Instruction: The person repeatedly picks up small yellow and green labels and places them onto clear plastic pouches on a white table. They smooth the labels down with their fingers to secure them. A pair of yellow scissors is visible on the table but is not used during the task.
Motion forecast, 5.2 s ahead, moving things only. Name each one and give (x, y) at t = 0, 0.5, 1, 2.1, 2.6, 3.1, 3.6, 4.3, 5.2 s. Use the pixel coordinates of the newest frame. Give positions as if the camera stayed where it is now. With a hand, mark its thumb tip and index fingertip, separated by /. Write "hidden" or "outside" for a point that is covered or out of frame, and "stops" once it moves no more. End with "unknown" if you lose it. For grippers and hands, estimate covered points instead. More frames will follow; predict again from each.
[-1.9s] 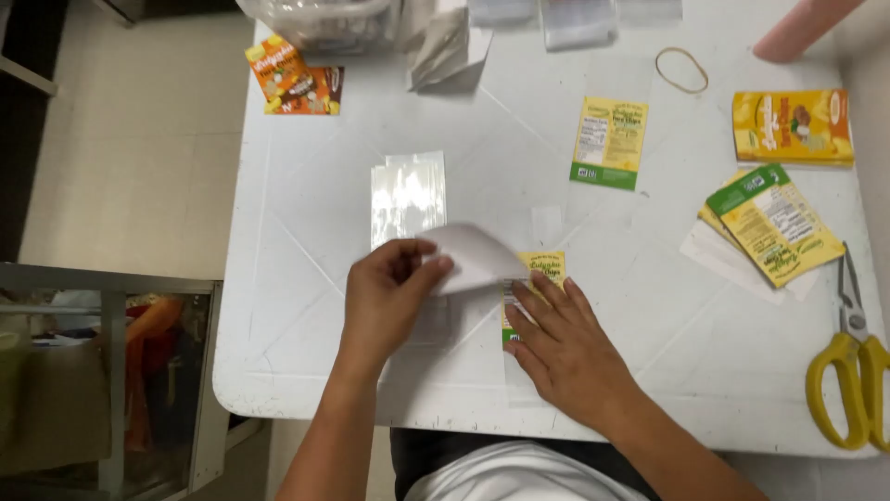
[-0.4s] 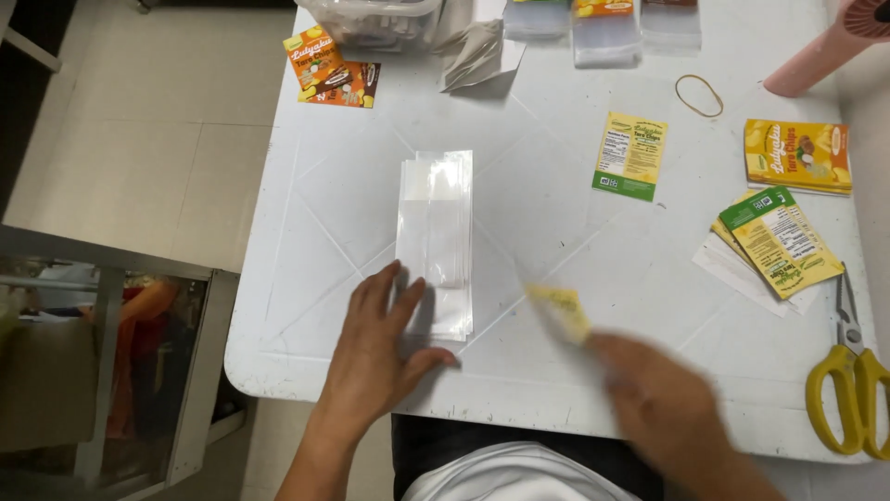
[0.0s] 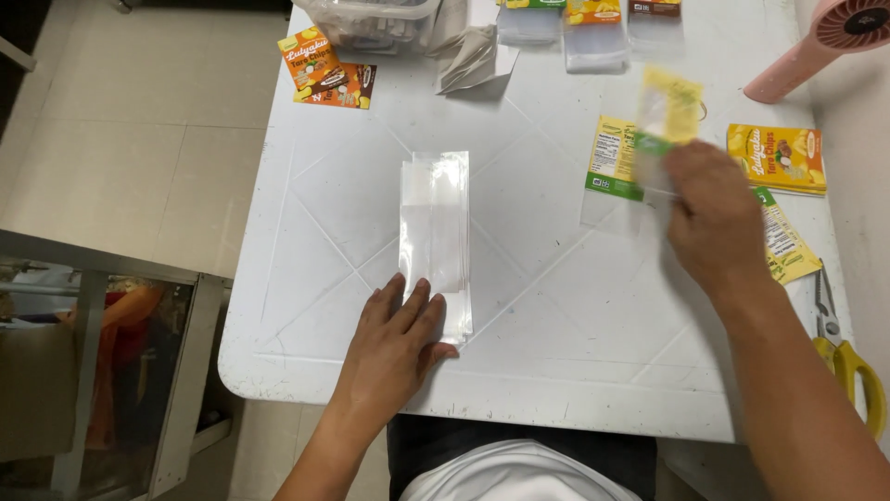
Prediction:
clear pouch with yellow-green label: (666, 128) (625, 146) stops
clear plastic pouch with white patch: (434, 246) (421, 244) (573, 300) (559, 288) (572, 280) stops
yellow and green label: (779, 239) (779, 239) (779, 239) (693, 275) (588, 315) (569, 327) (568, 324) stops
left hand: (459, 346)/(437, 304) (406, 314)/(415, 293) (556, 387)/(570, 365) (621, 407)/(573, 354) (547, 313)/(545, 321) (594, 327)/(553, 336) (598, 334)/(551, 343) (595, 329)/(546, 338) (592, 324)/(546, 335)
right hand: (694, 186)/(663, 161) (712, 247)/(697, 206) (773, 257)/(821, 239) (737, 264)/(736, 247) (629, 323)/(628, 306) (611, 337)/(613, 315) (608, 343)/(622, 325) (606, 339)/(624, 327) (607, 333)/(625, 323)

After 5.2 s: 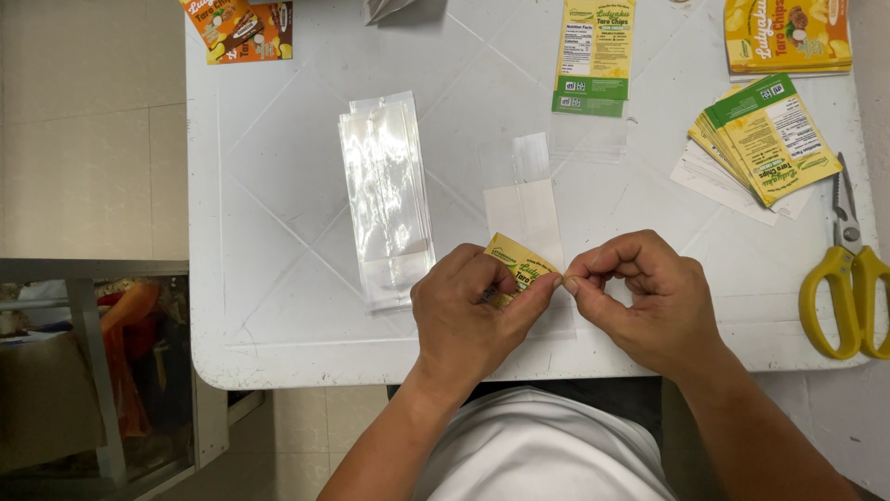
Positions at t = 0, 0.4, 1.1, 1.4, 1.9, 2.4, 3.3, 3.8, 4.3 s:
left hand: (552, 279)/(504, 297) (552, 278)/(504, 303) (553, 274)/(502, 293) (551, 277)/(502, 293) (557, 284)/(504, 292) (554, 279)/(505, 292) (557, 281)/(507, 292) (553, 282)/(504, 282) (555, 284)/(513, 281)

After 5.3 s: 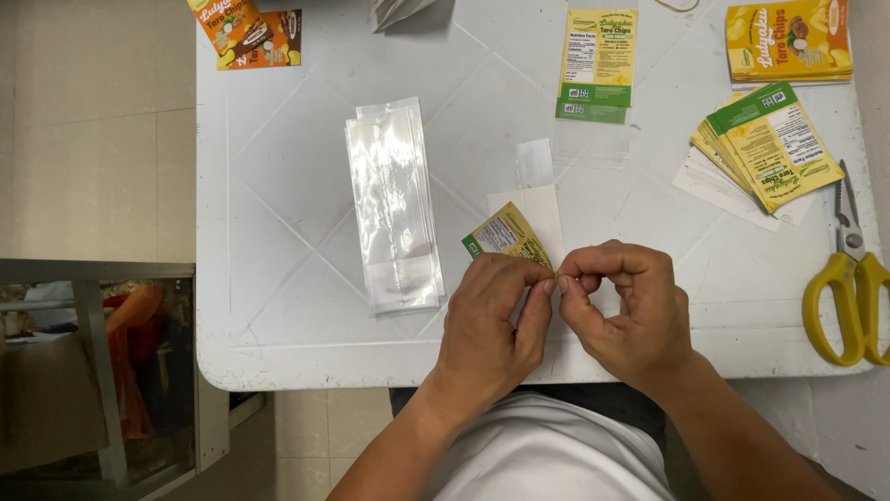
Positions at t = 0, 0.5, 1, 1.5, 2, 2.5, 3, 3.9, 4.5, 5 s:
yellow and green label: (512, 250) (513, 251) (508, 255) (514, 253) (519, 254) (523, 274) (520, 277) (546, 283) (550, 281) (533, 294)
left hand: (545, 279)/(552, 281) (547, 283)/(550, 292) (542, 283)/(547, 297) (543, 287)/(545, 301) (549, 292)/(552, 303) (512, 303)/(513, 316) (565, 310)/(529, 301) (532, 295)/(527, 299) (561, 311)/(519, 257) (524, 289)/(483, 196)
right hand: (567, 277)/(590, 261) (569, 282)/(590, 270) (567, 281)/(588, 271) (566, 286)/(590, 272) (570, 291)/(594, 273) (577, 275)/(566, 275) (574, 294)/(589, 273) (564, 311)/(586, 244) (557, 295)/(540, 285) (561, 293)/(546, 286)

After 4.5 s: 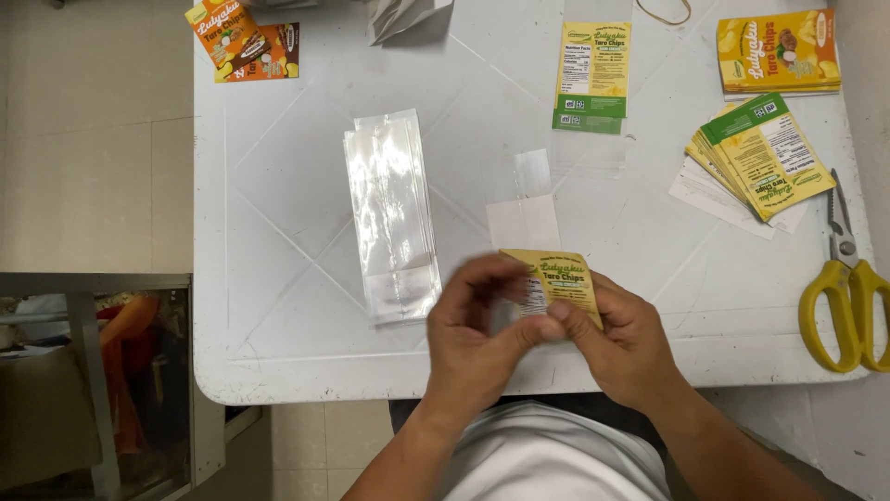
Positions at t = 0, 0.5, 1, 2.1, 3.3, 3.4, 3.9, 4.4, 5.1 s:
yellow and green label: (549, 292) (531, 305) (523, 254) (526, 245) (524, 245) (525, 245) (526, 248) (534, 244) (516, 248)
left hand: (561, 323)/(518, 270) (523, 301)/(481, 208) (505, 247)/(476, 217) (523, 252)/(504, 220) (528, 275)/(504, 221) (527, 275)/(504, 221) (526, 276)/(502, 222) (509, 257)/(476, 191) (401, 347)/(352, 278)
right hand: (556, 306)/(539, 296) (560, 303)/(545, 296) (545, 272)/(562, 271) (548, 264)/(571, 271) (549, 258)/(570, 267) (547, 248)/(569, 253) (554, 177)/(572, 185) (541, 211)/(529, 207) (496, 299)/(531, 203)

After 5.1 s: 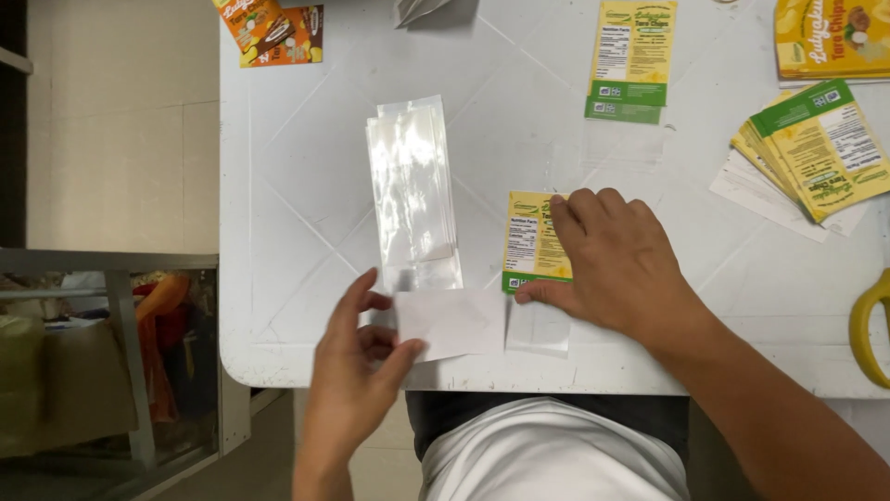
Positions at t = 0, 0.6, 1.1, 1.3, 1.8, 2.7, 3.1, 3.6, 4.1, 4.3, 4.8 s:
clear plastic pouch with white patch: (542, 248) (555, 295) (675, 178) (741, 29) (628, 59) (636, 58) stops
yellow and green label: (541, 245) (556, 292) (675, 178) (741, 22) (628, 57) (636, 58) stops
white backing paper: (451, 323) (413, 309) (403, 295) (405, 297) outside outside stops
clear plastic pouch with white patch: (413, 202) (413, 202) (413, 202) (413, 202) (413, 202) (413, 202) (419, 222) (519, 272) (526, 271) (528, 262) (533, 263)
yellow and green label: (823, 150) (823, 150) (823, 150) (823, 150) (823, 150) (823, 150) (823, 150) (823, 150) (866, 139) (877, 131) (877, 156)
left hand: (420, 343)/(373, 271) (397, 327)/(363, 287) (371, 316)/(336, 310) (378, 311)/(375, 305) (412, 76)/(385, 41) (430, 24)/outside (427, 221)/(342, 158) (510, 255)/(505, 236) (533, 265)/(516, 231) (536, 252)/(509, 216) (548, 259)/(520, 231)
right hand: (518, 296)/(558, 197) (495, 434)/(513, 319) (771, 221)/(773, 184) (770, 152)/(728, 96) (585, 171)/(608, 118) (604, 151)/(619, 114) (628, 136)/(640, 105) outside (871, 158)/outside (888, 152)/outside outside

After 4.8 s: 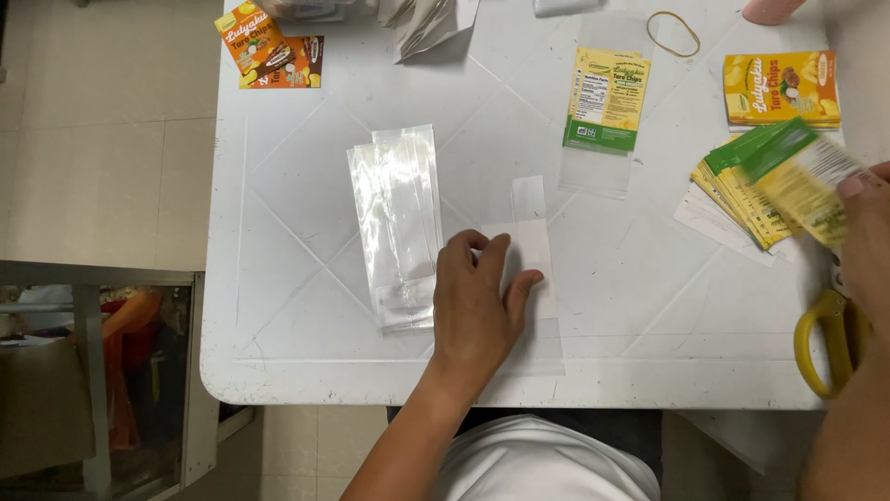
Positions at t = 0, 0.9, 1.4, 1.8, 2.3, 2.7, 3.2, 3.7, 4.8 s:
yellow and green label: (814, 184) (522, 303) (524, 310) (524, 308) (526, 305) stops
left hand: (532, 269)/(506, 242) (547, 300)/(533, 305) (563, 309)/(522, 322) (564, 310)/(525, 318) (564, 301)/(523, 313) stops
right hand: (852, 180)/(851, 186) (578, 311)/(578, 287) (584, 319)/(606, 309) (585, 319)/(615, 315) (585, 311)/(613, 317) (584, 311)/(616, 315) (586, 313)/(624, 309) (584, 314)/(624, 311) (589, 308)/(623, 304)

